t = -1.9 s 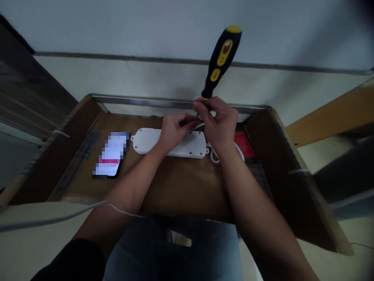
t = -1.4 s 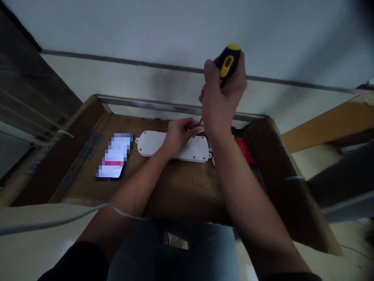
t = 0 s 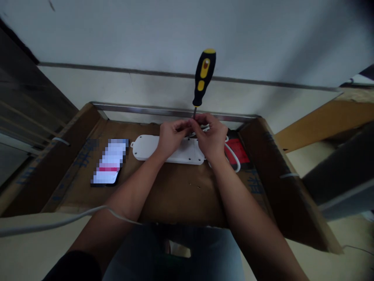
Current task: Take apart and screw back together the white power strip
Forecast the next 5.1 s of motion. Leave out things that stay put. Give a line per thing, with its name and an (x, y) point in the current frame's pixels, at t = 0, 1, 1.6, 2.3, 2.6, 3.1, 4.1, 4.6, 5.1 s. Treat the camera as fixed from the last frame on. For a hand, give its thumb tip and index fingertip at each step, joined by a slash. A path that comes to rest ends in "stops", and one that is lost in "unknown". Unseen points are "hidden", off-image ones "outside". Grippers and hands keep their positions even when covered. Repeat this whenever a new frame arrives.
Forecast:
black and yellow screwdriver: (200, 89) (204, 86) (208, 86) (213, 93) (204, 92) (215, 90) stops
white power strip: (169, 150) (169, 150) (169, 150) (169, 157) stops
left hand: (195, 126)/(196, 126) (195, 130)/(194, 134) (186, 140)/(190, 138) (187, 145)/(190, 146) (194, 146)/(194, 146) (198, 141)/(196, 142) (192, 153)/(191, 147) stops
right hand: (192, 120)/(192, 119) (192, 120)/(190, 116) (194, 120)/(195, 116) (198, 130)/(192, 124) (191, 126)/(192, 125) (199, 124)/(200, 119) stops

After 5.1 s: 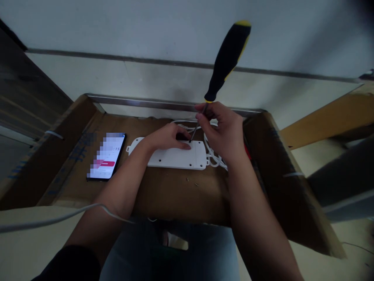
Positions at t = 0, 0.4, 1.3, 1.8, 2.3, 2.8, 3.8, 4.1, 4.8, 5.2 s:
black and yellow screwdriver: (219, 77) (217, 78) (220, 78) (219, 77) (219, 78) (225, 82) (215, 80) (222, 79) (221, 78) (218, 79)
right hand: (199, 116)/(195, 113) (197, 117)/(195, 117) (199, 117)/(196, 117) (198, 117)/(197, 117) (198, 116)/(197, 116) (200, 122)/(196, 121) (196, 120)/(200, 117) (201, 119)/(198, 115) (200, 120)/(197, 115) (196, 121)/(199, 119)

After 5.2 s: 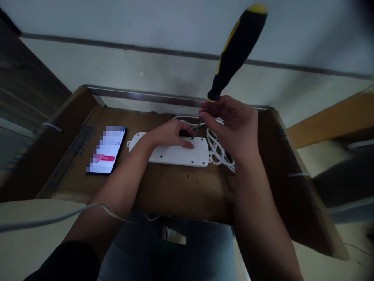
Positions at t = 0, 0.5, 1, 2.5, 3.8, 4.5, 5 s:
black and yellow screwdriver: (227, 70) (235, 72) (229, 71) (237, 68) (228, 72) stops
right hand: (201, 115)/(203, 114) (199, 112)/(214, 115) (202, 116)/(205, 116) (206, 113)/(206, 113) (203, 114)/(200, 111) stops

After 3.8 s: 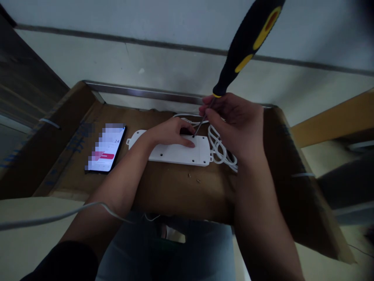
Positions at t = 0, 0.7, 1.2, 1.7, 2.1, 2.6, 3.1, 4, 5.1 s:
black and yellow screwdriver: (233, 66) (238, 66) (235, 65) (238, 65) (235, 67) (235, 66) (245, 68) (236, 69) (239, 71)
left hand: (194, 147)/(195, 137) (193, 147)/(195, 137) (193, 146)/(195, 137) (193, 146)/(195, 137) (193, 146)/(195, 137) (197, 135)/(197, 135) (197, 144)/(196, 137) stops
right hand: (205, 111)/(202, 108) (206, 114)/(204, 107) (205, 114)/(203, 107) (205, 113)/(204, 107) (205, 114)/(203, 107) (204, 115)/(215, 88) (202, 105)/(211, 90) (208, 102)/(208, 84) (209, 101)/(211, 84)

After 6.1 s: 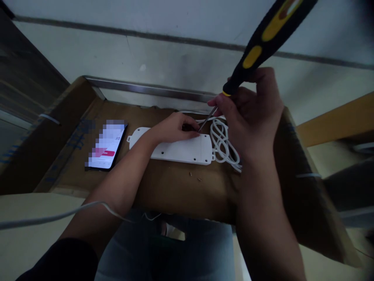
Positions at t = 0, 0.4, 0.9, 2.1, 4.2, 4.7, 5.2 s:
black and yellow screwdriver: (247, 65) (236, 65) (237, 66) (244, 66) (142, 81) (161, 95) (162, 91)
left hand: (199, 136)/(200, 135) (200, 134)/(196, 134) (199, 142)/(197, 136) (197, 140)/(197, 135) (194, 132)/(189, 130) unknown
right hand: (213, 100)/(232, 86) (209, 101)/(220, 74) (218, 93)/(218, 81) (222, 92)/(225, 76) (128, 78)/(136, 79) unknown

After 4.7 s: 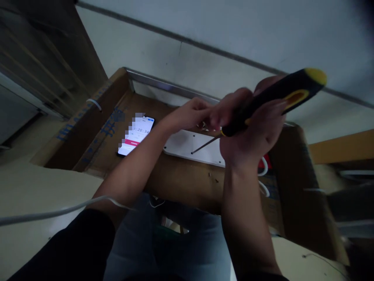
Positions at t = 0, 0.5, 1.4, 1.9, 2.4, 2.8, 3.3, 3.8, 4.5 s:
black and yellow screwdriver: (257, 111) (240, 104) (237, 97) (232, 94) (236, 92) (237, 96) (249, 100) (251, 103) (263, 102)
right hand: (283, 96)/(248, 98) (261, 113)/(277, 64) (216, 123)/(247, 102) (211, 127)/(232, 111) (211, 132)/(232, 92) (205, 133)/(221, 103) (223, 113)/(226, 106) (224, 110)/(228, 103) (246, 98)/(242, 92)

